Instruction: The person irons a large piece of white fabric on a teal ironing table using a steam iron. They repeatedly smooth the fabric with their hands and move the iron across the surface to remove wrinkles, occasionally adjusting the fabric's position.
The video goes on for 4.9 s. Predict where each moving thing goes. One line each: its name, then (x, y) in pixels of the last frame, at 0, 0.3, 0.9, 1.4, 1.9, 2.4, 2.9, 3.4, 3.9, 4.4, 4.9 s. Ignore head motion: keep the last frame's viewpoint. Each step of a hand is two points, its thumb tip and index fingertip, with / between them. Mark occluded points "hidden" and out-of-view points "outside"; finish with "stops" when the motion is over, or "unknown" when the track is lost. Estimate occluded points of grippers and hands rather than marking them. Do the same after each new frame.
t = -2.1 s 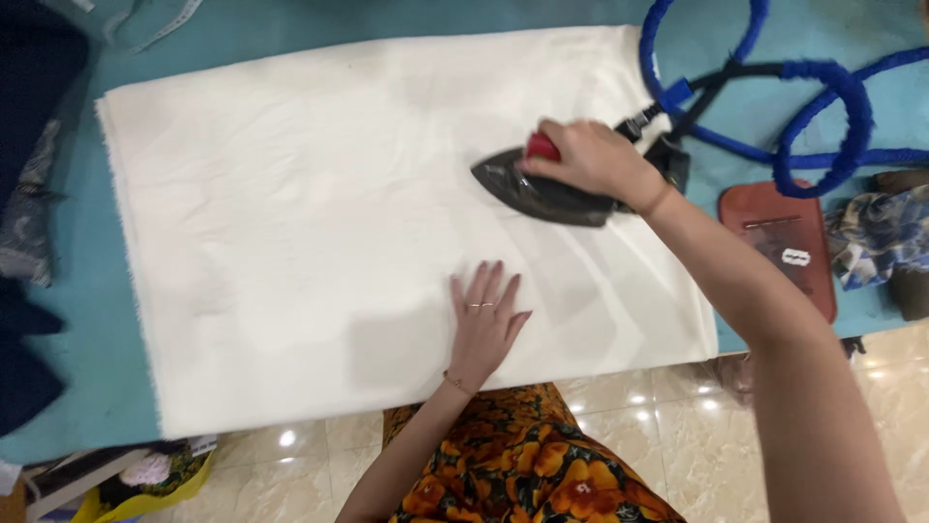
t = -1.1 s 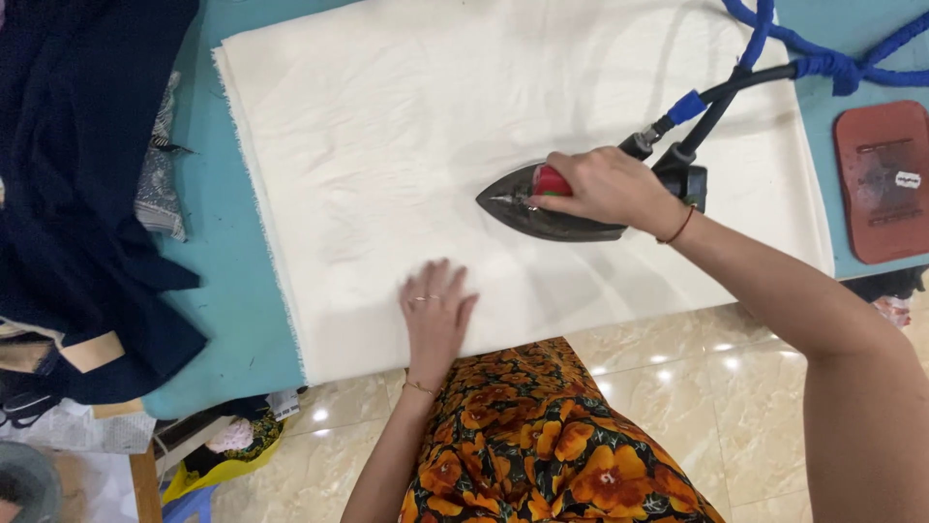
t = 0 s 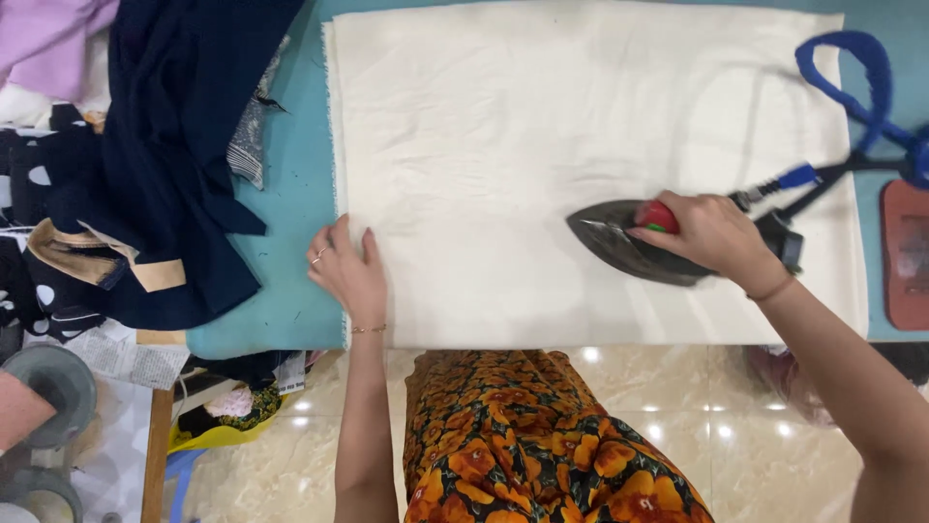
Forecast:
steam iron with red handle: (671, 238) (744, 229) (776, 230) stops
large folded white fabric: (592, 176) (594, 178) (604, 174) (601, 181) (602, 205) (593, 211) (596, 207) (595, 206) (596, 206) (598, 202) (623, 182)
left hand: (369, 235)/(344, 220) (361, 234)/(351, 234) (419, 240)/(417, 238) (395, 247)/(395, 236) (419, 249)/(430, 236) (426, 234)/(430, 223) (402, 180)/(403, 161) (359, 108)/(354, 104) (354, 74)/(340, 86) (352, 69)/(341, 65) (414, 136)/(385, 91)
right hand: (631, 234)/(650, 215) (715, 198)/(752, 188) (691, 170)/(706, 153) (415, 217)/(418, 222) (385, 224)/(389, 223) (381, 235)/(385, 234) (382, 233)/(386, 231) (370, 228)/(369, 209) (436, 298)/(432, 278) (429, 333)/(419, 299) (424, 332)/(416, 294)

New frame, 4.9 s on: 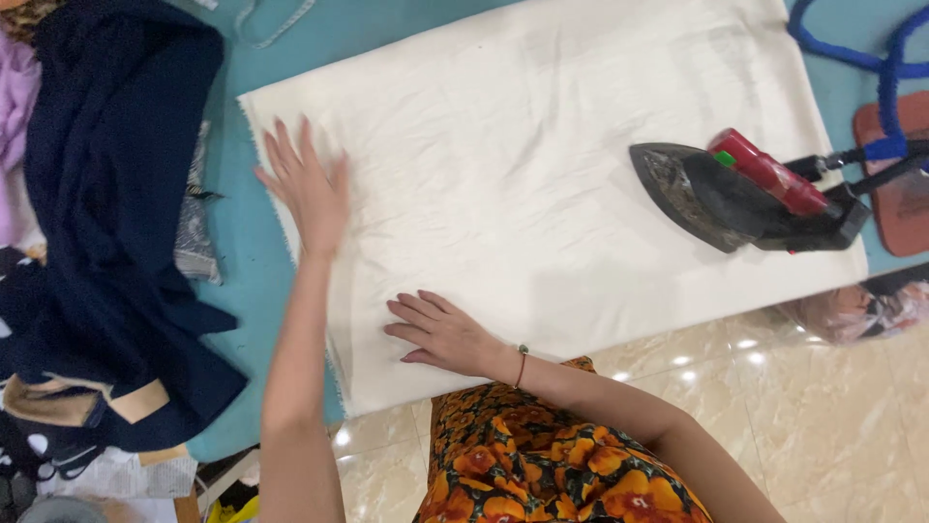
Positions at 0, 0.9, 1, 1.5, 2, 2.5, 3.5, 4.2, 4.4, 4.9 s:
steam iron with red handle: (740, 195) (803, 177) (803, 161) (740, 26) (752, 47) (797, 181) (679, 35) (672, 26) (698, 77) (717, 152)
left hand: (347, 160)/(303, 121) (604, 265)/(576, 223) (628, 268)/(603, 226) (626, 257)/(603, 217) (621, 248)/(591, 215) (611, 243)/(588, 216) (549, 236)/(509, 214) (539, 234)/(499, 213) (538, 235)/(497, 212) (521, 247)/(487, 215)
right hand: (404, 362)/(387, 325) (719, 154)/(750, 133) (718, 139)/(756, 139) outside (662, 8)/(700, 8) (685, 160)/(726, 161) outside outside (602, 56)/(643, 61) (625, 129)/(670, 141)

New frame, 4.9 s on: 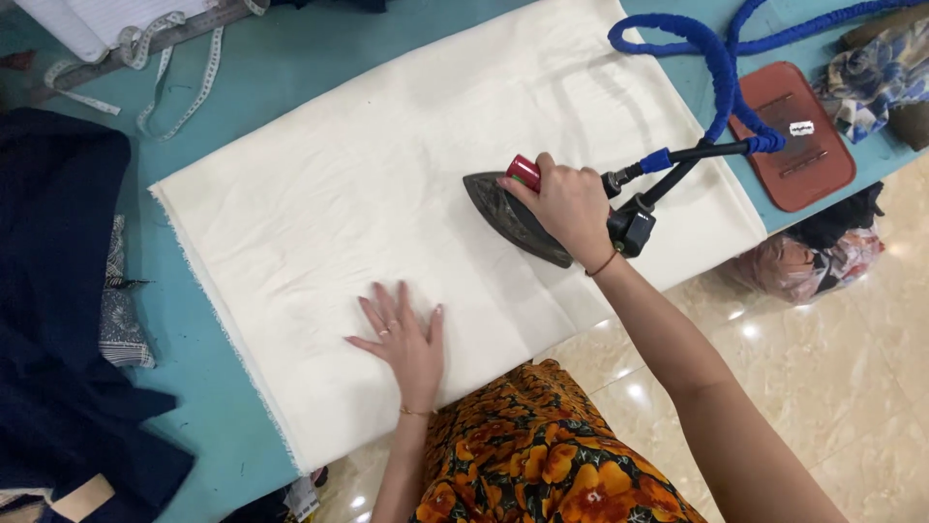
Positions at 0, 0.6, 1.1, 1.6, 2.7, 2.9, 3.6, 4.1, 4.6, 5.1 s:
steam iron with red handle: (549, 215) (522, 169) (515, 160) (504, 155) (523, 151) (522, 135) (522, 106) (541, 159) (573, 210) (567, 193)
left hand: (439, 307)/(400, 283) (336, 319)/(293, 301) (333, 316)/(291, 299) (332, 314)/(286, 298) (532, 298)/(509, 260) (538, 299)/(514, 260) (530, 301)/(503, 268) (539, 295)/(515, 262) (534, 291)/(510, 262) (535, 296)/(517, 265)
right hand: (499, 186)/(546, 188) (475, 134)/(521, 135) (470, 113)/(513, 115) (461, 111)/(504, 109) (473, 123)/(514, 122) (470, 109)/(510, 107) (470, 83)/(508, 74) (499, 130)/(527, 129) (528, 184)/(561, 189) (522, 164)/(558, 174)

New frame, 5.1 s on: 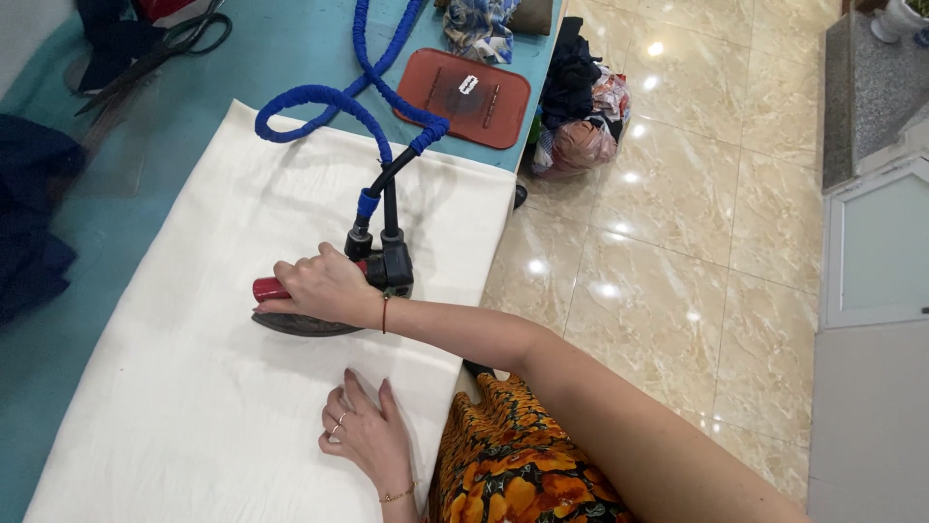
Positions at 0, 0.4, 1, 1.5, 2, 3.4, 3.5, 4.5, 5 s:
steam iron with red handle: (325, 295) (314, 289) (277, 243) (242, 192) (315, 238) (344, 134) (337, 126) (358, 175) (356, 196)
left hand: (385, 385)/(348, 375) (421, 372)/(381, 356) (425, 362)/(387, 346) (424, 355)/(390, 344) (417, 357)/(386, 348) (414, 346)/(385, 339) stops
right hand: (258, 314)/(304, 285) (247, 306)/(289, 276) (198, 256)/(238, 220) (158, 206)/(194, 171) (252, 259)/(275, 220) (275, 100)/(313, 93) (267, 90)/(304, 84) (296, 157)/(333, 143) (292, 187)/(328, 161)

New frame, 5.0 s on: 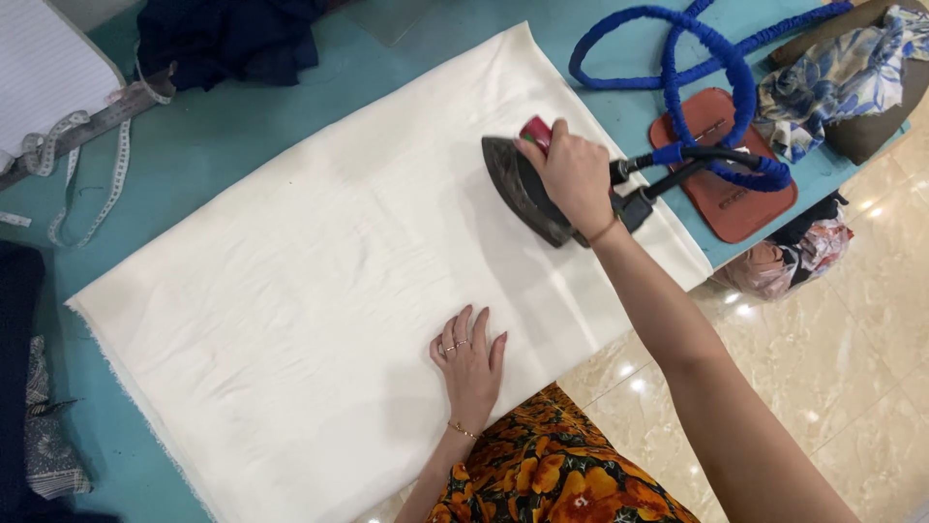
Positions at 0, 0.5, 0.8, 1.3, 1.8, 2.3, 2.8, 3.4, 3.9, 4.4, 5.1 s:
steam iron with red handle: (555, 186) (546, 108) (547, 104) (561, 98) (573, 210) (538, 291) (439, 218) (435, 212) (425, 175) (434, 195) (516, 337)
left hand: (505, 336)/(484, 311) (504, 333)/(485, 310) (503, 331)/(485, 308) (505, 330)/(486, 306) (502, 339)/(480, 316) (396, 354)/(354, 331) (253, 402)/(210, 397) (244, 393)/(198, 382) (243, 388)/(196, 378) (245, 388)/(199, 378) (252, 381)/(200, 374)
right hand: (515, 144)/(556, 143) (519, 44)/(549, 60) (514, 41)/(552, 56) (538, 30)/(568, 46) (541, 164)/(578, 170) (497, 261)/(536, 263) (388, 175)/(429, 178) (385, 167)/(427, 172) (374, 127)/(414, 129) (382, 156)/(424, 153) (475, 320)/(513, 312)

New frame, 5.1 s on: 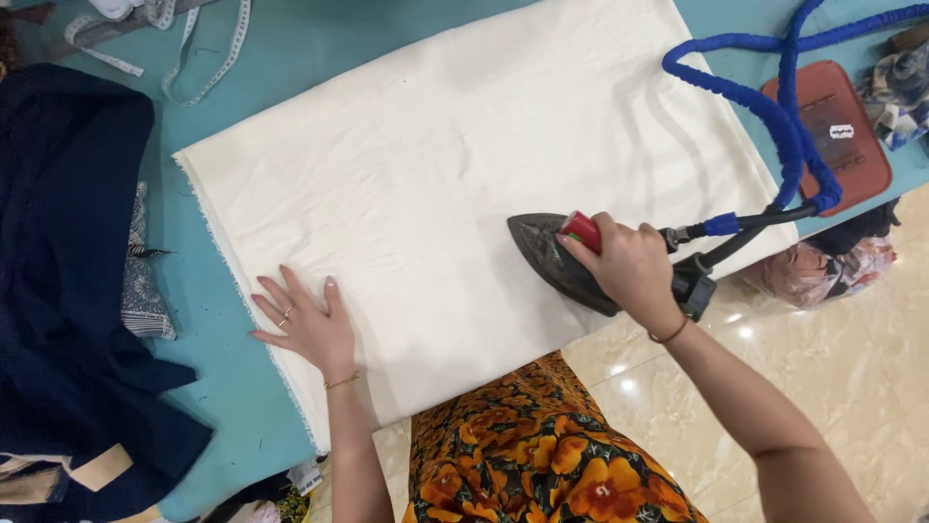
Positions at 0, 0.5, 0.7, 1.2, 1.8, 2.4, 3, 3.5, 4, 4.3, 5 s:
steam iron with red handle: (598, 263) (529, 158) (523, 138) (527, 131) (500, 91) (500, 82) (495, 73) (494, 65) (512, 131) (555, 220) (499, 182)
left hand: (327, 281)/(280, 267) (379, 128)/(377, 119) (405, 78)/(401, 71) (389, 63)/(383, 67) (251, 304)/(216, 296) (350, 210)/(321, 176) (253, 220)/(207, 200) (354, 270)/(308, 257) (352, 267)/(305, 253) (346, 265)/(300, 253) (339, 272)/(295, 256)
right hand: (560, 242)/(596, 239) (484, 126)/(526, 131) (478, 107)/(520, 110) (477, 103)/(520, 106) (443, 48)/(487, 48) (441, 46)/(485, 38) (436, 35)/(484, 29) (437, 28)/(480, 22) (461, 106)/(498, 90) (522, 237)/(546, 206) (449, 176)/(491, 154)

